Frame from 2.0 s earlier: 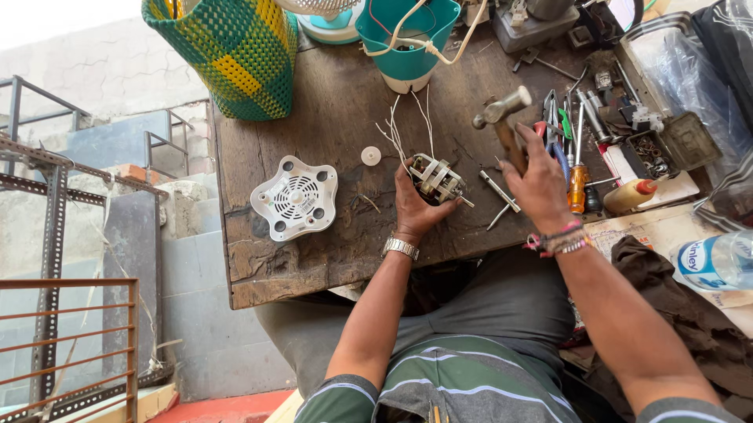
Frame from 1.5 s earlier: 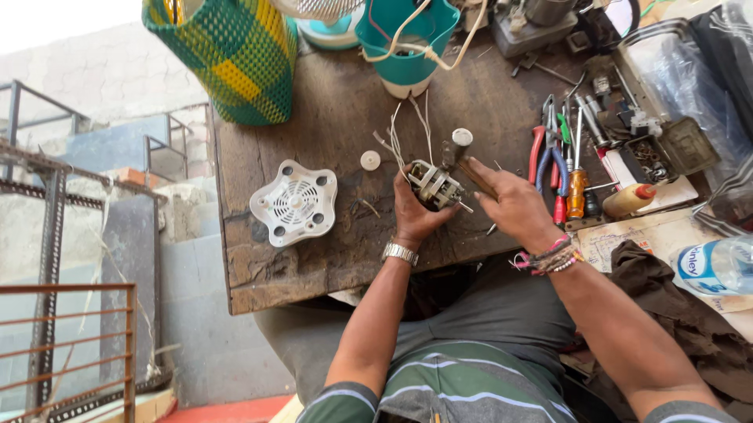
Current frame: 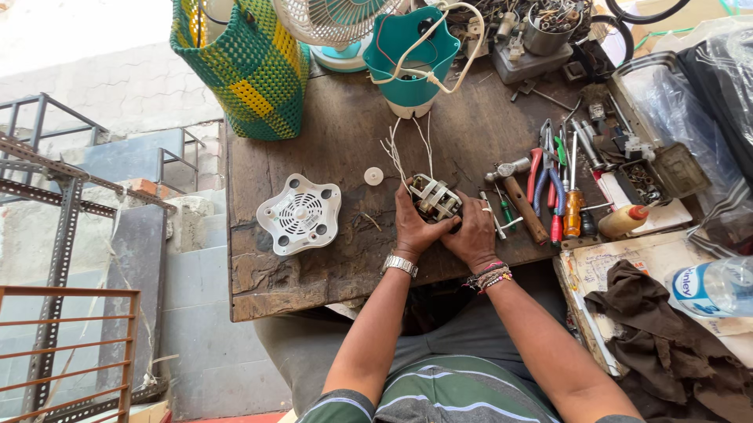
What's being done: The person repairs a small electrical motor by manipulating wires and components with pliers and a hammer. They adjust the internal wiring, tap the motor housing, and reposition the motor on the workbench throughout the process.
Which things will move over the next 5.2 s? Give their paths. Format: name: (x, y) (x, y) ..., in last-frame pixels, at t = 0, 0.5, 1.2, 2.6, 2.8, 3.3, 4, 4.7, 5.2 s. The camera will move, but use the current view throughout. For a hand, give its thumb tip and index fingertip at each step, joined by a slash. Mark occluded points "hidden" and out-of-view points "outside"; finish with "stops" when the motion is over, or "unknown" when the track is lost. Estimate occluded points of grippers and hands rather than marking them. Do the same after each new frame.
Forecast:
small electric motor with white wires: (433, 197) (435, 197) (433, 198) (431, 207) (421, 217) (419, 228) (415, 217) (437, 207) (442, 204)
ball-peen hammer with wooden handle: (519, 197) (519, 197) (519, 197) (519, 197) (519, 197) (519, 197) (516, 176) (499, 206) (525, 184)
left hand: (457, 220)/(411, 178) (458, 222)/(413, 178) (456, 221)/(411, 179) (454, 228)/(409, 185) (437, 243)/(381, 208) (442, 254)/(408, 202) (432, 239)/(392, 177) (449, 235)/(424, 175) (460, 234)/(425, 170)
right hand: (443, 223)/(459, 192) (443, 221)/(461, 193) (442, 223)/(470, 186) (443, 225)/(458, 196) (436, 242)/(447, 212) (476, 219)/(490, 199) (512, 190)/(521, 167) (489, 225)/(497, 188) (503, 213)/(513, 180)

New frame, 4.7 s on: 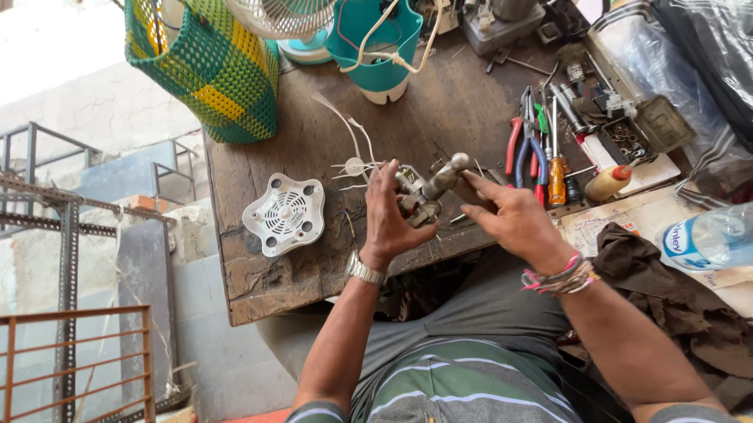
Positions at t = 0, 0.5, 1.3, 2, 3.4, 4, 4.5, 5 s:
ball-peen hammer with wooden handle: (467, 188) (493, 161) (510, 162) stops
left hand: (431, 220)/(393, 164) (440, 218)/(394, 159) (445, 195)/(385, 158) (447, 198)/(399, 162) stops
right hand: (466, 207)/(470, 168) (477, 193)/(485, 157) (454, 208)/(468, 163) (429, 213)/(454, 174) (427, 212)/(457, 171) (428, 214)/(454, 172) stops

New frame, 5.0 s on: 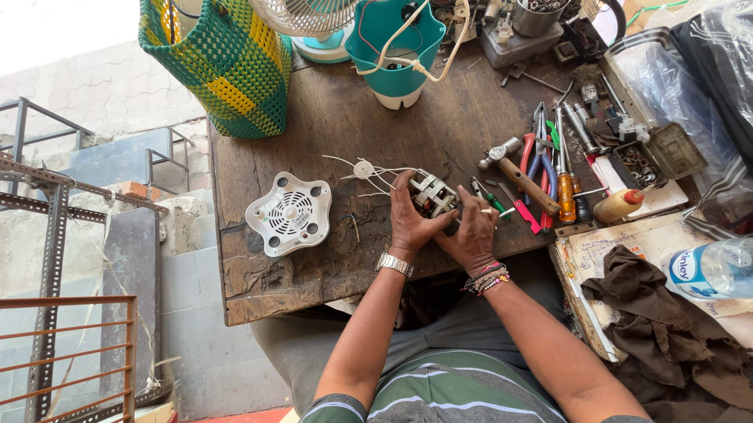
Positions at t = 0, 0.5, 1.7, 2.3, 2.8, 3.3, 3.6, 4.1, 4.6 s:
small electric motor with white wires: (432, 194) (432, 193) (431, 198) (435, 184) stops
oil bottle with red cap: (616, 206) (616, 206) (616, 206) (617, 204) (599, 188) (519, 158) (493, 149) (472, 152) (473, 150)
right hand: (433, 226)/(462, 187) (433, 222)/(467, 183) (449, 222)/(475, 187) (595, 213)/(646, 198) (591, 201)/(630, 176) (508, 165)/(541, 132) (482, 160)/(509, 125) (460, 168)/(479, 128) (462, 166)/(481, 125)

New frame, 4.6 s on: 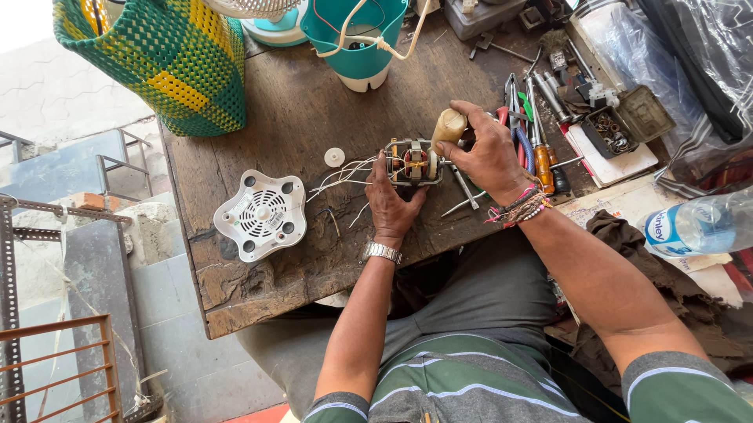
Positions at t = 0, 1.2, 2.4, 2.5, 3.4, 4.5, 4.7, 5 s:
oil bottle with red cap: (448, 128) (497, 130) (506, 137) (533, 138) (587, 169) stops
left hand: (424, 190)/(379, 155) (424, 187)/(374, 154) (419, 184)/(365, 156) (418, 185)/(364, 157) (417, 190)/(369, 156) stops
right hand: (438, 146)/(454, 102) (493, 135)/(519, 108) (507, 137)/(540, 119) (541, 138)/(556, 126) (597, 182)/(626, 164) (417, 185)/(446, 141) stops

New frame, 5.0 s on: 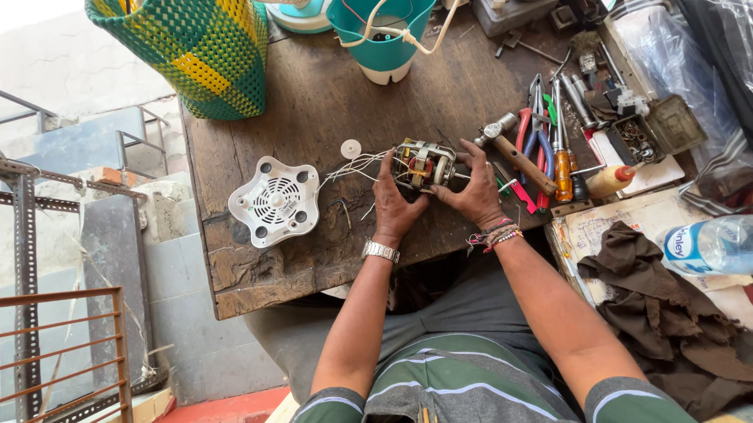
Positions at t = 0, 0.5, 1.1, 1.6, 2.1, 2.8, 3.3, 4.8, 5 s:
small electric motor with white wires: (424, 166) (424, 165) (424, 169) (420, 145) (428, 142) (423, 134) (417, 135) (427, 186) (428, 186)
ball-peen hammer with wooden handle: (518, 157) (518, 157) (518, 157) (503, 139) (518, 129) (474, 165) (514, 147) (504, 152) (504, 152)
left hand: (428, 192)/(388, 151) (428, 192)/(388, 150) (428, 193)/(390, 152) (428, 182)/(376, 153) (435, 175)/(406, 106) (424, 160)/(395, 124) (421, 177)/(387, 116) (397, 207)/(422, 163) (397, 207)/(421, 163)
right hand: (433, 187)/(465, 142) (433, 176)/(462, 140) (446, 167)/(460, 141) (504, 158)/(513, 139) (518, 145)/(529, 117) (469, 186)/(478, 164) (499, 160)/(518, 133) (436, 202)/(458, 151) (435, 206)/(456, 149)

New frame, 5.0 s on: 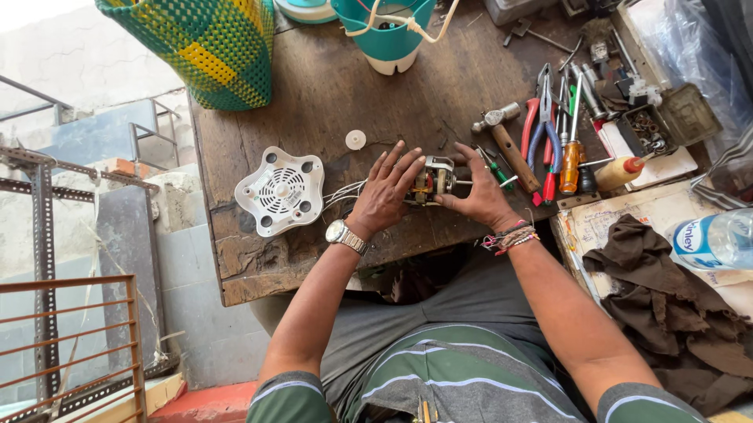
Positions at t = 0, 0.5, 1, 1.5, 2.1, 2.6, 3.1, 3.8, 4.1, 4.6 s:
ball-peen hammer with wooden handle: (508, 147) (508, 147) (508, 147) (498, 135) (450, 115) (453, 131) (527, 150) stops
left hand: (399, 202)/(423, 158) (400, 203)/(424, 159) (398, 201)/(424, 160) (411, 211)/(417, 153) (413, 208)/(409, 142) (410, 212)/(406, 142) (409, 211)/(418, 153) stops
right hand: (437, 201)/(458, 144) (436, 186)/(452, 154) (437, 190)/(455, 151) (501, 150)/(507, 125) (456, 138)/(452, 111) (463, 146)/(457, 125) (477, 174)/(485, 144) (435, 191)/(461, 148) (435, 191)/(457, 149) (437, 185)/(457, 152)

